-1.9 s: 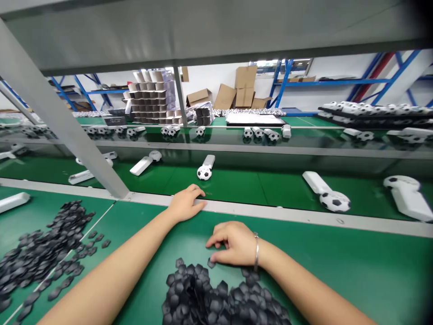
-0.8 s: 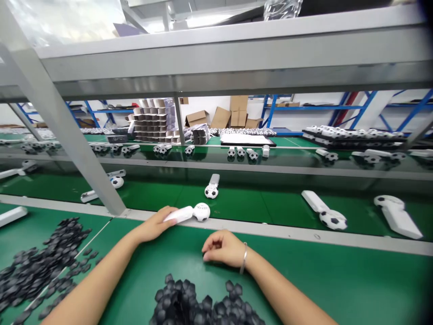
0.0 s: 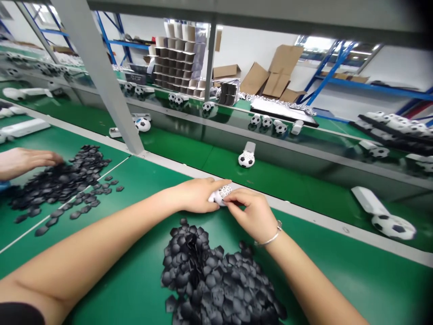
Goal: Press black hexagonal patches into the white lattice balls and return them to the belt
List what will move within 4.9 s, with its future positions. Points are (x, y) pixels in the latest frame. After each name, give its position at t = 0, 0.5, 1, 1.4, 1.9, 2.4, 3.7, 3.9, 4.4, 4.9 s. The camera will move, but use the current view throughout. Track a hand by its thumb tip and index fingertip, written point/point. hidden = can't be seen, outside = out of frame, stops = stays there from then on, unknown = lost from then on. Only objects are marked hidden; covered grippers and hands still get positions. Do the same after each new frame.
white soccer-ball handheld fan: (221, 194) (222, 193) (219, 195) (214, 191) (212, 197) (212, 198) (212, 196) (213, 195) (221, 192) (233, 199)
left hand: (218, 206)/(230, 181) (226, 208)/(231, 185) (224, 207)/(227, 187) (215, 201)/(224, 183) (217, 216)/(232, 200) (219, 218)/(229, 197) (223, 214)/(228, 200) (217, 215)/(230, 201) (218, 219)/(225, 201) (222, 226)/(236, 205)
right hand: (229, 202)/(223, 203) (230, 201)/(226, 202) (242, 227)/(238, 228) (245, 253)/(238, 246) (236, 220)/(232, 220) (228, 213)/(227, 214) (245, 232)/(237, 235) (251, 256)/(237, 259) (248, 254)/(241, 258) (236, 219)/(234, 222)

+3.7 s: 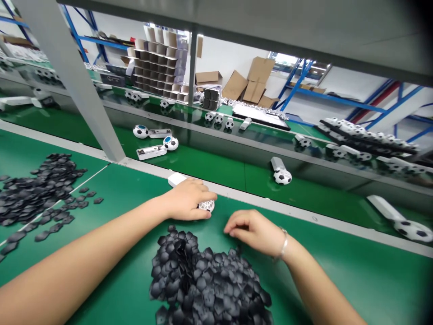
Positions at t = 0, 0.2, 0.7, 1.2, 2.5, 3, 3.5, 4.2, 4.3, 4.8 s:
white soccer-ball handheld fan: (200, 200) (200, 199) (208, 196) (220, 201) (225, 203) (227, 208) (225, 208) (214, 149) (197, 147) (208, 162)
white soccer-ball handheld fan: (150, 133) (150, 133) (150, 133) (150, 133) (150, 133) (150, 133) (150, 133) (150, 133) (150, 133) (226, 149)
left hand: (211, 217)/(215, 202) (205, 219)/(217, 203) (206, 222)/(213, 204) (210, 228)/(222, 207) (210, 224)/(226, 211) (215, 228)/(227, 211) (216, 231)/(226, 211) (185, 161)/(182, 154) (176, 155)/(171, 149) (209, 157)/(207, 142)
right hand: (232, 232)/(224, 236) (238, 254)/(226, 258) (236, 252)/(229, 257) (223, 220)/(221, 223) (246, 254)/(245, 254) (229, 226)/(230, 230) (225, 222)/(226, 227) (219, 253)/(215, 243) (215, 258)/(210, 243) (212, 254)/(208, 247)

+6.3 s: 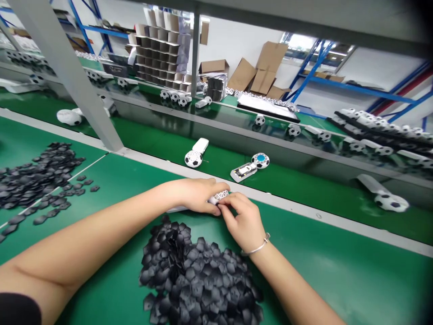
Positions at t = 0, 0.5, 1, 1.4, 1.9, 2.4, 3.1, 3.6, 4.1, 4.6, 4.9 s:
white soccer-ball handheld fan: (216, 198) (218, 199) (216, 201) (213, 205) (213, 202) (209, 196) (215, 201) (223, 202) (228, 211) (222, 209) (221, 209)
left hand: (219, 214)/(229, 193) (220, 210)/(233, 196) (219, 212)/(229, 194) (215, 218)/(228, 200) (219, 215)/(229, 202) (220, 216)/(214, 195) (211, 231)/(216, 211) (212, 222)/(225, 211) (213, 222)/(232, 207) (218, 229)/(233, 206) (219, 231)/(232, 207)
right hand: (224, 206)/(218, 206) (215, 229)/(208, 231) (212, 237)/(207, 236) (228, 211)/(224, 210) (225, 222)/(222, 225) (213, 240)/(211, 245) (220, 223)/(214, 228) (226, 249)/(220, 251) (229, 220)/(228, 220) stops

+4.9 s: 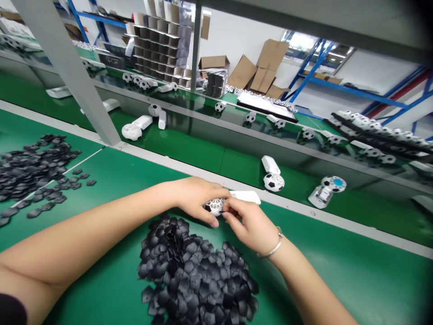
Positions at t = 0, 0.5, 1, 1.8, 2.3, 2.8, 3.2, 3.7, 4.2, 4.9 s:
white soccer-ball handheld fan: (223, 203) (228, 206) (228, 196) (213, 153) stops
white soccer-ball handheld fan: (136, 127) (136, 127) (136, 127) (161, 131) (207, 149) (225, 194) (222, 200) (220, 202) (223, 203) (224, 200)
left hand: (217, 226)/(230, 204) (220, 229)/(233, 204) (219, 204)/(228, 196) (167, 145)/(157, 132) (202, 172)/(202, 153) (215, 212)/(224, 191) (213, 217)/(226, 199) (214, 216)/(227, 199) (220, 226)/(229, 201) (217, 211)/(226, 198)
right hand: (227, 214)/(227, 218) (228, 214)/(224, 220) (229, 211)/(232, 216) (211, 242)/(202, 243) (206, 254)/(199, 251) (211, 235)/(202, 236) (231, 215)/(224, 214) (225, 212)/(222, 215) (225, 212)/(222, 216) (215, 229)/(211, 233)

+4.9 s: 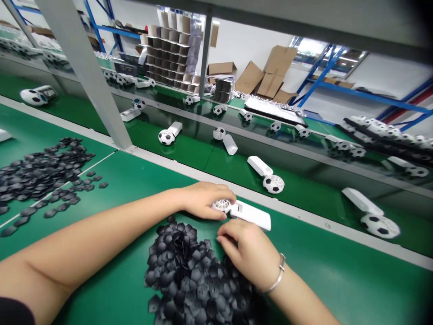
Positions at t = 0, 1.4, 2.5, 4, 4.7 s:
white soccer-ball handheld fan: (237, 210) (234, 205) (214, 206) (214, 207) (216, 204)
left hand: (225, 219)/(235, 205) (225, 210)/(232, 200) (210, 232)/(222, 211) (210, 231)/(222, 215) (215, 229)/(229, 206)
right hand: (223, 238)/(219, 242) (219, 237)/(208, 237) (237, 227)/(231, 222) (224, 224)/(225, 225) (238, 257)/(225, 265)

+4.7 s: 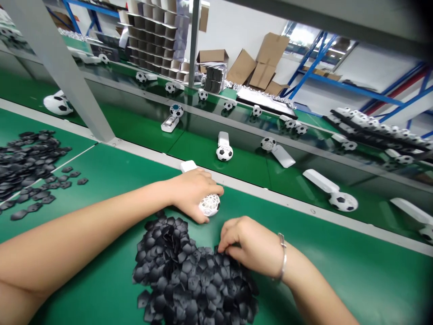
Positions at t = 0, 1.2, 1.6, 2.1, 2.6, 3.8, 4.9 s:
white soccer-ball handheld fan: (205, 196) (203, 191) (203, 191) (207, 195) (206, 195) (203, 191) (201, 188)
left hand: (206, 221)/(220, 198) (212, 217)/(221, 189) (212, 217)/(222, 190) (210, 217)/(217, 196) (219, 220)/(217, 197) (210, 211)/(223, 186) (191, 202)/(197, 178)
right hand: (229, 247)/(216, 256) (213, 252)/(211, 257) (212, 251)/(207, 254) (223, 214)/(223, 215) (222, 211)/(217, 211) (222, 210)/(220, 213) (202, 223)/(196, 216)

